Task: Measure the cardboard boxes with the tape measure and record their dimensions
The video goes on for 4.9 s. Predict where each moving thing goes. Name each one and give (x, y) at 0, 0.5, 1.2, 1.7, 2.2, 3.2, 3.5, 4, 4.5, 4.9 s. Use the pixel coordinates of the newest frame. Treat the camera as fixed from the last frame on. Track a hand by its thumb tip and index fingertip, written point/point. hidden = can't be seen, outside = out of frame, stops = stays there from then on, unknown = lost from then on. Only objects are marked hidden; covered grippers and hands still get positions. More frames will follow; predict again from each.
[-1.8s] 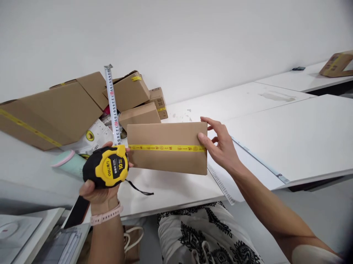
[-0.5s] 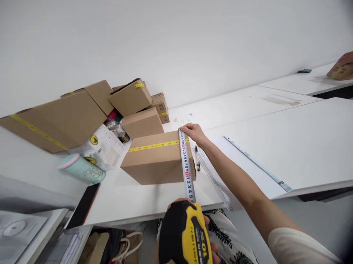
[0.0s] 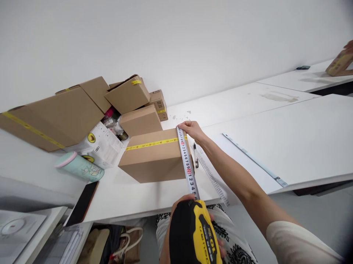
yellow and black tape measure: hidden (188, 227) (153, 142) (146, 130) stops
black and clear pen: (196, 155) (196, 155) (196, 160) (209, 142) (211, 142) (218, 144) stops
right hand: (177, 126)/(179, 130) (184, 168)/(174, 175) (193, 152)/(195, 150) (206, 139)/(201, 139) (205, 137)/(202, 141) (204, 150)/(207, 151) stops

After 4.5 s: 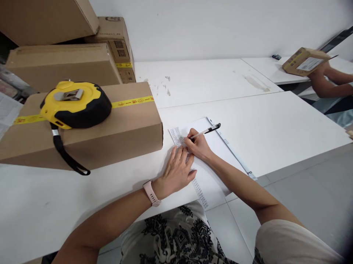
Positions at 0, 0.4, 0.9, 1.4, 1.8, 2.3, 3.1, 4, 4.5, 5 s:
black and clear pen: (203, 133) (203, 133) (203, 132) (204, 131) (204, 132) (204, 131) (205, 131) (205, 131) (192, 145) (191, 150)
left hand: (195, 169)/(191, 154) (195, 169)/(192, 154) (196, 170)/(192, 154) (196, 170)/(192, 154) (196, 169)/(192, 154) (196, 170)/(192, 154) (196, 170)/(192, 154) (196, 170)/(192, 154) (194, 168)/(193, 156) (146, 136)/(140, 136)
right hand: (185, 139)/(189, 141) (185, 140)/(190, 141) (185, 139)/(190, 140) (186, 139)/(190, 140) (187, 139)/(191, 140) (187, 140)/(190, 140) (187, 139)/(191, 140) (187, 138)/(192, 140) (194, 131)/(185, 128) (192, 128)/(186, 124)

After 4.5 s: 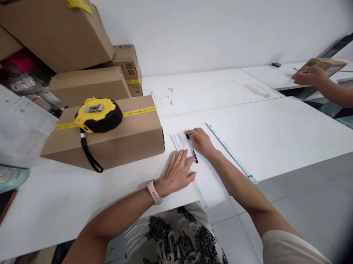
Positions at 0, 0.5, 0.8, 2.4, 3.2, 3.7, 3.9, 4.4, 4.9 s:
cardboard box with yellow tape stripe: (108, 136) (108, 136) (108, 136) (108, 136) (108, 136) (116, 142) (116, 159) (137, 164) (134, 164)
yellow and black tape measure: (99, 115) (99, 115) (101, 110) (52, 211) (65, 187) (61, 195) (36, 211) (45, 172) (41, 168)
left hand: (195, 170)/(193, 159) (149, 138)/(144, 137) (123, 114)/(82, 92) (28, 247)/(40, 184) (53, 204)/(64, 156) (34, 227)/(62, 158) outside/(40, 162) outside/(61, 150) (0, 162)/(61, 144)
right hand: (194, 136)/(186, 134) (193, 134)/(187, 130) (192, 134)/(186, 131) (184, 144)/(189, 145) (162, 132)/(164, 133) (166, 128)/(166, 133) (172, 125)/(175, 135) (169, 120)/(177, 126) (169, 122)/(172, 123)

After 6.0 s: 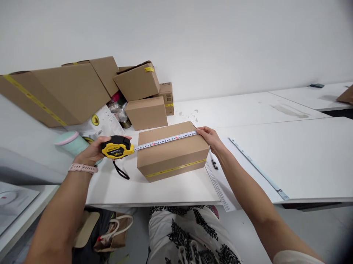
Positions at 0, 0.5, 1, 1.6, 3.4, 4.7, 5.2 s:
cardboard box with yellow tape stripe: (173, 151) (173, 151) (173, 151) (173, 151) (169, 153) (161, 160) (161, 160)
yellow and black tape measure: (117, 147) (115, 151) (191, 232) (226, 211) (124, 190) hidden hidden
left hand: (113, 137)/(127, 139) (112, 139)/(126, 140) (183, 257)/(183, 189) (229, 217)/(210, 176) (120, 206)/(121, 177) unknown
right hand: (195, 130)/(197, 132) (196, 128)/(200, 135) (177, 116)/(182, 120) (176, 123)/(184, 126) (208, 145)/(202, 146) (183, 124)/(180, 128) (182, 126)/(180, 128)

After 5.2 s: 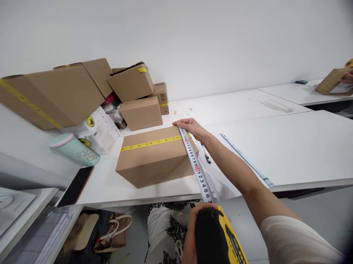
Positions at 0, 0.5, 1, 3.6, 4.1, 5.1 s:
yellow and black tape measure: hidden (204, 207) (193, 172) (135, 132) (145, 132) (145, 132)
black and clear pen: (206, 155) (206, 155) (206, 155) (205, 151) (216, 133) (217, 141)
right hand: (175, 124)/(173, 126) (175, 124)/(173, 125) (175, 123)/(173, 125) (199, 142)/(205, 142) (208, 134)/(204, 132) (200, 144)/(205, 146)

